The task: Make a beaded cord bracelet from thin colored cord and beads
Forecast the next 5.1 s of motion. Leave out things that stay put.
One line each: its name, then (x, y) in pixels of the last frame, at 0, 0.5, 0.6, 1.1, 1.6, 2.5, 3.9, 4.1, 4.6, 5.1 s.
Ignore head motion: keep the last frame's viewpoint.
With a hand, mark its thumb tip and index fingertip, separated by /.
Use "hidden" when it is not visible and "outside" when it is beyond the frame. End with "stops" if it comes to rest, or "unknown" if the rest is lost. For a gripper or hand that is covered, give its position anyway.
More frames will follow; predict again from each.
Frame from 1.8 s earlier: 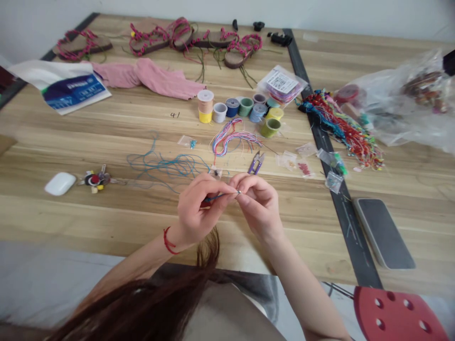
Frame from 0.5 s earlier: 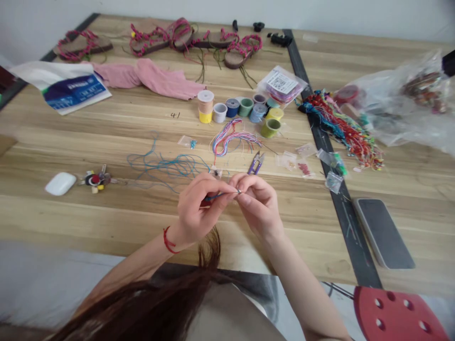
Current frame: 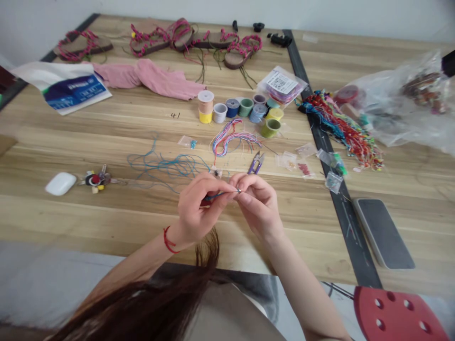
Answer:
thin blue cord: (212, 198) (212, 196) (212, 195) (216, 195) (214, 198) (216, 196) (218, 182) (218, 182) (219, 180) (224, 179)
small silver bead: (240, 191) (239, 190) (238, 190) (242, 200) (241, 207) (243, 204) hidden hidden hidden hidden
left hand: (235, 193)/(234, 193) (234, 192)/(233, 191) (234, 192)/(233, 192) (243, 200)/(234, 200) (243, 208)/(232, 207) (244, 204)/(235, 204) (228, 184)/(232, 155) (228, 183)/(237, 165) (230, 184)/(236, 177) (226, 184)/(237, 179)
right hand: (237, 196)/(240, 194) (239, 195)/(239, 191) (242, 191)/(239, 188) (244, 195)/(241, 193) (241, 206)/(241, 203) (229, 194)/(231, 191) (233, 181)/(232, 183) stops

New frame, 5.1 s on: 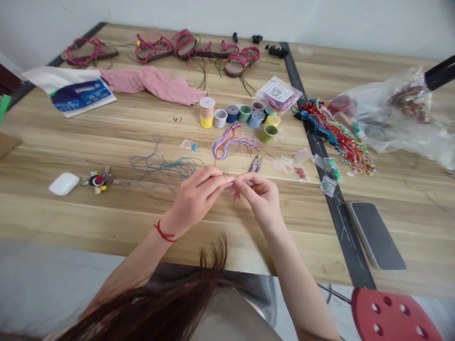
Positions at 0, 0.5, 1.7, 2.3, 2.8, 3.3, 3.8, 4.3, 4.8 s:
thin blue cord: (225, 181) (227, 183) (226, 183) (228, 183) (227, 184) (219, 186) (226, 185) (226, 185) (214, 182)
left hand: (226, 185)/(237, 180) (226, 189)/(233, 184) (226, 187)/(233, 185) (225, 189)/(238, 180) (226, 187)/(234, 185) (228, 185)/(232, 185) (224, 191)/(233, 185) (225, 189)/(232, 186) (223, 180)/(225, 181)

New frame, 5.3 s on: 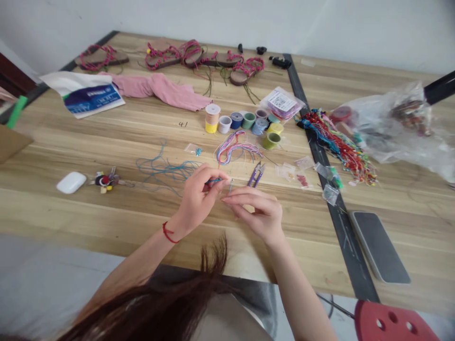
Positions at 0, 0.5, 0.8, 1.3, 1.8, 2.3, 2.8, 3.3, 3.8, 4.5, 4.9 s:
purple thread snips: (255, 175) (255, 175) (255, 175) (255, 175) (255, 175) (255, 176) (251, 186) (240, 183) (238, 194) stops
left hand: (229, 181)/(228, 183) (232, 180)/(229, 183) (233, 179)/(226, 183) (235, 182)/(229, 186) (235, 186)/(232, 189) (229, 179)/(227, 182) (226, 176)/(225, 179) (223, 174)/(223, 177) (224, 178)/(226, 178) (226, 181)/(229, 181) (224, 177)/(225, 178)
right hand: (228, 204)/(222, 203) (245, 209)/(245, 205) (236, 204)/(240, 199) (234, 200)/(234, 199) (237, 198)/(237, 198) (250, 176)/(253, 175) (248, 178)/(247, 175) (234, 185)/(233, 176) (230, 200)/(235, 194) stops

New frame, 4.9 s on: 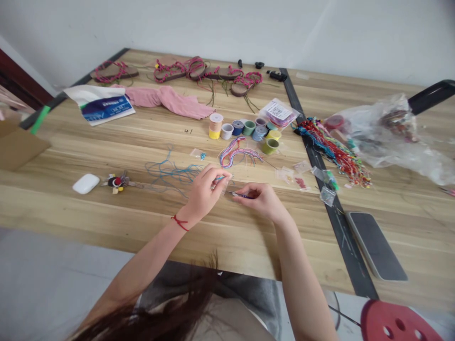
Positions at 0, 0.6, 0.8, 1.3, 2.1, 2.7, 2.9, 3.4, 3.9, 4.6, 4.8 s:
purple thread snips: (242, 195) (255, 183) (254, 180) (262, 182) stops
thin blue cord: (220, 178) (215, 175) (216, 179) (224, 190) (224, 191) (225, 185) (224, 186) (225, 190) (228, 194) stops
left hand: (229, 177)/(230, 178) (230, 172)/(225, 174) (232, 174)/(227, 177) (240, 184)/(236, 188) (240, 183)/(233, 187) (241, 182)/(235, 185) (242, 182)/(236, 186) (242, 189)/(240, 191) (245, 195)/(243, 195) stops
right hand: (233, 199)/(237, 198) (253, 181)/(249, 176) (242, 187)/(235, 181) (235, 197)/(225, 194) (233, 201)/(226, 196) (234, 194)/(237, 194) (237, 191)/(242, 191) (239, 195)/(245, 200) (244, 201)/(251, 205) stops

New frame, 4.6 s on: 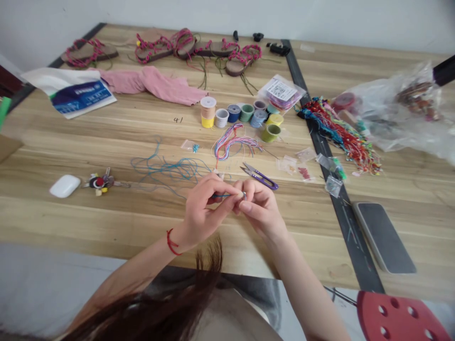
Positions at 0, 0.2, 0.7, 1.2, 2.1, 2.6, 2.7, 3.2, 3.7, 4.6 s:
right hand: (240, 205)/(249, 206) (239, 205)/(248, 207) (240, 205)/(248, 207) (240, 203)/(248, 204) (241, 203)/(246, 203) (245, 197)/(244, 197) (245, 197)/(244, 198) (244, 196)/(244, 197) (242, 202)/(244, 197) (238, 199)/(240, 197)

